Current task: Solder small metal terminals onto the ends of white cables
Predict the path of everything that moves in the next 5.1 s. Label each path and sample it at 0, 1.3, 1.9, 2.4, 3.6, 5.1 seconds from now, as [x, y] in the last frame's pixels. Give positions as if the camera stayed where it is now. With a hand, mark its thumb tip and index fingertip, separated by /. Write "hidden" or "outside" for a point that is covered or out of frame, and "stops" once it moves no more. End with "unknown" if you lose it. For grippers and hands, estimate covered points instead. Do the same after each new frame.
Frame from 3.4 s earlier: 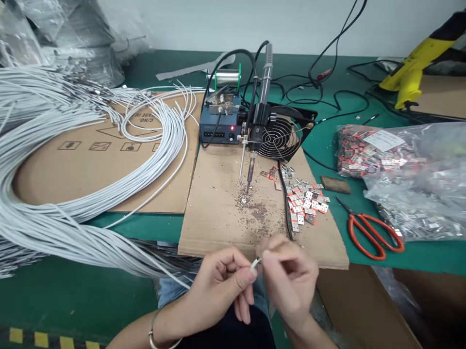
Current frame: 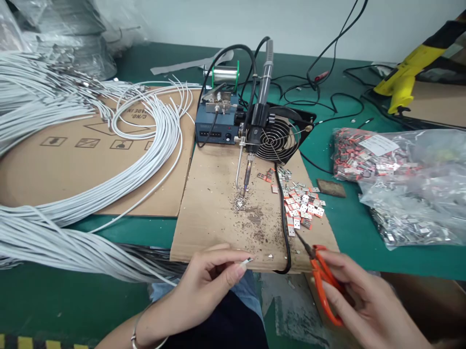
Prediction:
white cable: [244, 263] [200, 227] [203, 226] [204, 224] [205, 223] [203, 229]
small metal terminal: hidden [270, 202] [246, 195] stops
left hand: [246, 268]/[260, 263] [239, 205]/[237, 208] [238, 202]/[241, 204] [241, 200]/[241, 204] [241, 199]/[241, 202] [239, 202]/[236, 207]

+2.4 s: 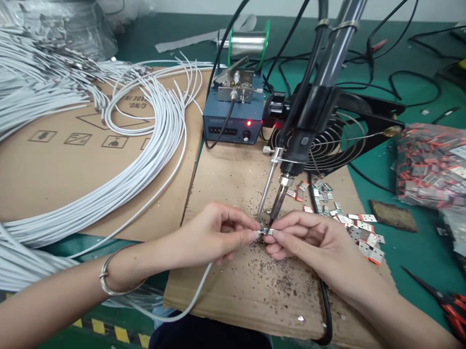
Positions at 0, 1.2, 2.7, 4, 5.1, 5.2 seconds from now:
white cable: [207, 272] [208, 273] [204, 283] stops
left hand: [262, 238]/[261, 243] [262, 237]/[261, 240] [258, 240]/[253, 247] stops

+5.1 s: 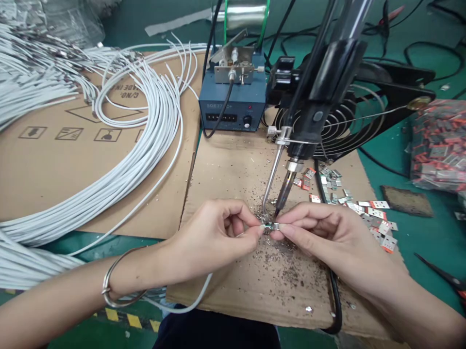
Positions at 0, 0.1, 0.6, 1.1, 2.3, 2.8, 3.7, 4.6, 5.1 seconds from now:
white cable: [208, 281] [207, 281] [208, 281] [208, 281] [208, 280] [207, 283] [206, 283] [282, 338] hidden
small metal terminal: [275, 226] [275, 226] [276, 227] [274, 225] [274, 224] [273, 225] [276, 230] [301, 332] hidden
right hand: [273, 232]/[275, 231] [273, 233]/[275, 231] [275, 228]/[276, 230] [274, 229]/[275, 229] [274, 227]/[274, 230] [271, 238]/[275, 231] [277, 231]/[276, 233] outside unknown

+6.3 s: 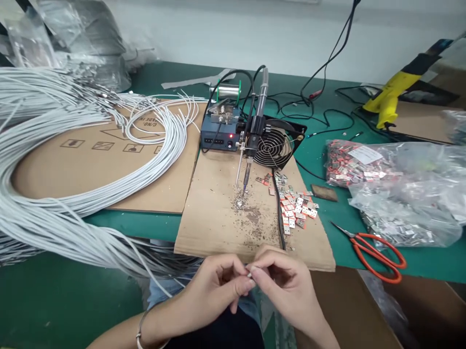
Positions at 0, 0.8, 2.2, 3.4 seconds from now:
white cable: [249, 275] [242, 273] [243, 261] [243, 255]
left hand: [258, 283]/[242, 293] [244, 267]/[243, 291] [257, 270]/[242, 278] [245, 256]/[243, 268]
right hand: [246, 272]/[247, 286] [241, 272]/[249, 280] [246, 255]/[245, 269] [246, 263]/[252, 255]

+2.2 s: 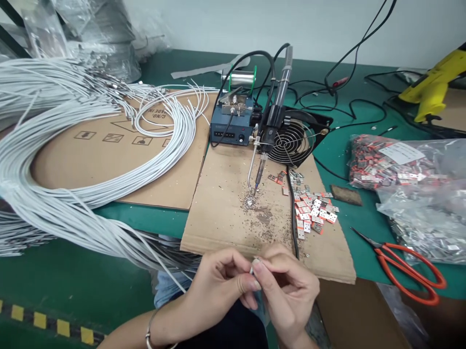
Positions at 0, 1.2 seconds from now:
left hand: [269, 282]/[251, 286] [256, 264]/[253, 275]
right hand: [256, 262]/[255, 277] [256, 270]/[263, 263]

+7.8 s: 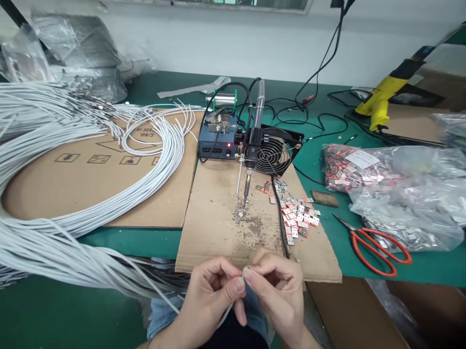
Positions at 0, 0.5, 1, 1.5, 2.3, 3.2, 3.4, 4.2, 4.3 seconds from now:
white cable: [242, 276] [194, 236] [197, 244] [209, 232] stops
small metal terminal: hidden hidden [277, 197] [244, 206] stops
left hand: [250, 284]/[237, 295] [202, 237]/[194, 246] [229, 219]/[227, 221] [238, 211]/[241, 213] stops
right hand: [252, 272]/[258, 290] [295, 192]/[294, 195] [276, 201]/[275, 202] [244, 205]/[246, 209] [244, 204]/[245, 210] [246, 205]/[246, 208] [245, 206]/[246, 208] stops

